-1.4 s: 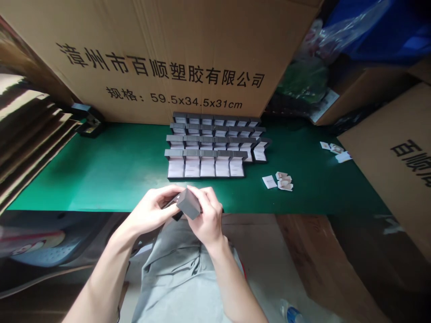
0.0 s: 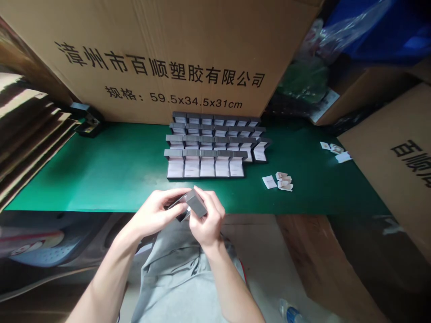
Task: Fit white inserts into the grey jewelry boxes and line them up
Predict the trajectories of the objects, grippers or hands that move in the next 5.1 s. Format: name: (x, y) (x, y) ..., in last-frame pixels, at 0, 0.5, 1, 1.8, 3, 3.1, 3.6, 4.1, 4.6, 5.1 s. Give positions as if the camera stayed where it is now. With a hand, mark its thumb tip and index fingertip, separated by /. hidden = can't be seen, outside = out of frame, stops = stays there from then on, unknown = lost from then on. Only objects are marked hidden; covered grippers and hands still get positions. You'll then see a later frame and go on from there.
grey hinged jewelry box: (191, 204) (191, 202) (191, 203) (192, 194) (191, 195) stops
left hand: (191, 204)/(196, 194) (190, 203)/(195, 193) (188, 203)/(196, 189) (186, 198)/(191, 186) (184, 198)/(193, 187) stops
right hand: (196, 203)/(192, 189) (193, 200)/(191, 187) (195, 199)/(196, 182) (206, 195)/(199, 179) (202, 196)/(191, 185) (202, 195)/(191, 186) (202, 195)/(192, 188) (201, 197)/(190, 187) (201, 198)/(190, 185) (201, 199)/(192, 182)

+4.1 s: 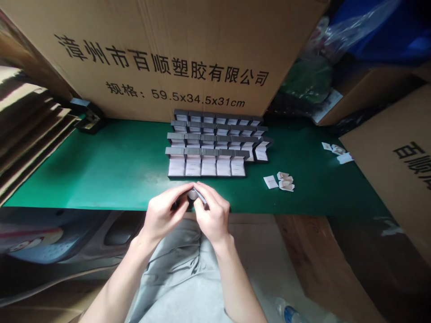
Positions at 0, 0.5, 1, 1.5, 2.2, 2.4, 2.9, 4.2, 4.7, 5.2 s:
right hand: (202, 196)/(191, 185) (202, 197)/(191, 184) (202, 197)/(193, 181) (202, 198)/(193, 182) (202, 196)/(196, 181) (203, 195)/(194, 186) (202, 195)/(194, 186) (203, 196)/(192, 185) (204, 196)/(195, 181) (204, 195)/(198, 180)

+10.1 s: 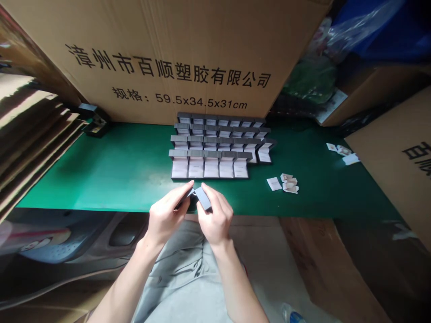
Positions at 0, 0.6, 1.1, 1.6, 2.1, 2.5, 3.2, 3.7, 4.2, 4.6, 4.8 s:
grey hinged jewelry box: (194, 197) (194, 197) (194, 196) (193, 195) (192, 193) (190, 195) (177, 187) stops
flat white lid insert: (274, 184) (274, 184) (274, 184) (274, 184) (274, 184) (274, 184) (264, 182) (256, 184) (258, 184) (214, 189) (208, 190)
left hand: (185, 196)/(194, 184) (187, 196)/(193, 183) (186, 197)/(194, 183) (185, 196)/(192, 181) (187, 195)/(190, 178) (198, 209)/(192, 171) (185, 193)/(182, 180) (185, 197)/(178, 178) (187, 198)/(176, 167) (189, 203)/(182, 173) (189, 204)/(182, 174)
right hand: (204, 197)/(199, 184) (202, 197)/(199, 187) (205, 198)/(200, 188) (203, 198)/(199, 185) (198, 201)/(203, 181) (200, 200)/(203, 184) (258, 187)/(256, 180) (255, 189)/(257, 181) (256, 186)/(261, 176) (216, 190)/(220, 187) (212, 189)/(214, 190)

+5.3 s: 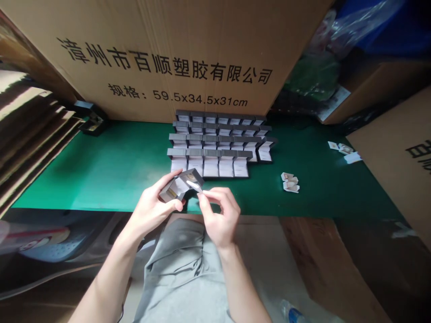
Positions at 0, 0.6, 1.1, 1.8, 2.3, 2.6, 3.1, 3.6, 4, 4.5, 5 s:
grey hinged jewelry box: (181, 187) (183, 190) (185, 192) (187, 197) (191, 200) (193, 201) (194, 202) (192, 198) stops
flat white lid insert: (195, 187) (189, 188) (193, 188) (197, 191) (201, 194) (202, 194) (203, 192) (196, 189) stops
white base insert with folding flaps: (290, 182) (290, 182) (290, 182) (290, 182) (290, 182) (290, 182) (290, 182) (290, 182) (289, 182) (277, 179) (269, 184)
left hand: (189, 201)/(183, 172) (192, 206)/(186, 174) (194, 209)/(187, 177) (195, 216)/(191, 182) (194, 216)/(195, 186) (194, 217)/(196, 187) (193, 219)/(195, 182) (193, 215)/(190, 183) (187, 212)/(189, 180) stops
right hand: (204, 195)/(201, 196) (195, 198)/(190, 196) (202, 195)/(198, 194) (205, 194)/(204, 181) (201, 193)/(203, 180) (202, 192)/(203, 181) (203, 192)/(207, 178) (217, 191)/(218, 177) (276, 187)/(285, 180) (275, 188)/(276, 181) (265, 185)/(269, 177)

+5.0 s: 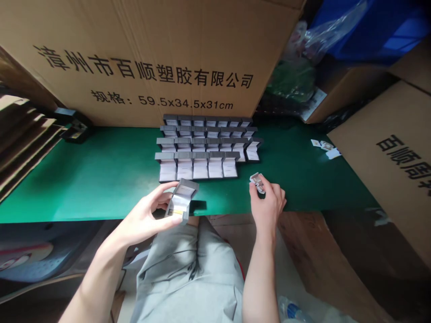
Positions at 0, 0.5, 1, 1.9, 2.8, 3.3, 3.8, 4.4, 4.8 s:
grey hinged jewelry box: (181, 200) (181, 200) (182, 200) (181, 197) (182, 197) (179, 194) stops
flat white lid insert: (185, 191) (185, 191) (186, 192) (182, 188) (183, 188) (181, 186) stops
white base insert with folding flaps: (257, 183) (264, 176) (255, 182) (206, 197) (189, 200) (187, 199) (185, 199) (180, 197) (180, 199)
left hand: (179, 217)/(181, 183) (180, 216)/(180, 184) (180, 215)/(179, 184) (182, 215)/(177, 181) (183, 214)/(179, 183) (182, 209)/(176, 181) (182, 211)/(176, 180) (180, 207)/(172, 177) (180, 210)/(172, 177)
right hand: (254, 184)/(258, 177) (257, 181)/(262, 177) (256, 187)/(258, 185) (214, 197)/(212, 185) (195, 198)/(194, 188) (203, 201)/(192, 193) (194, 200)/(191, 196) (180, 210)/(183, 195) (181, 210)/(181, 195)

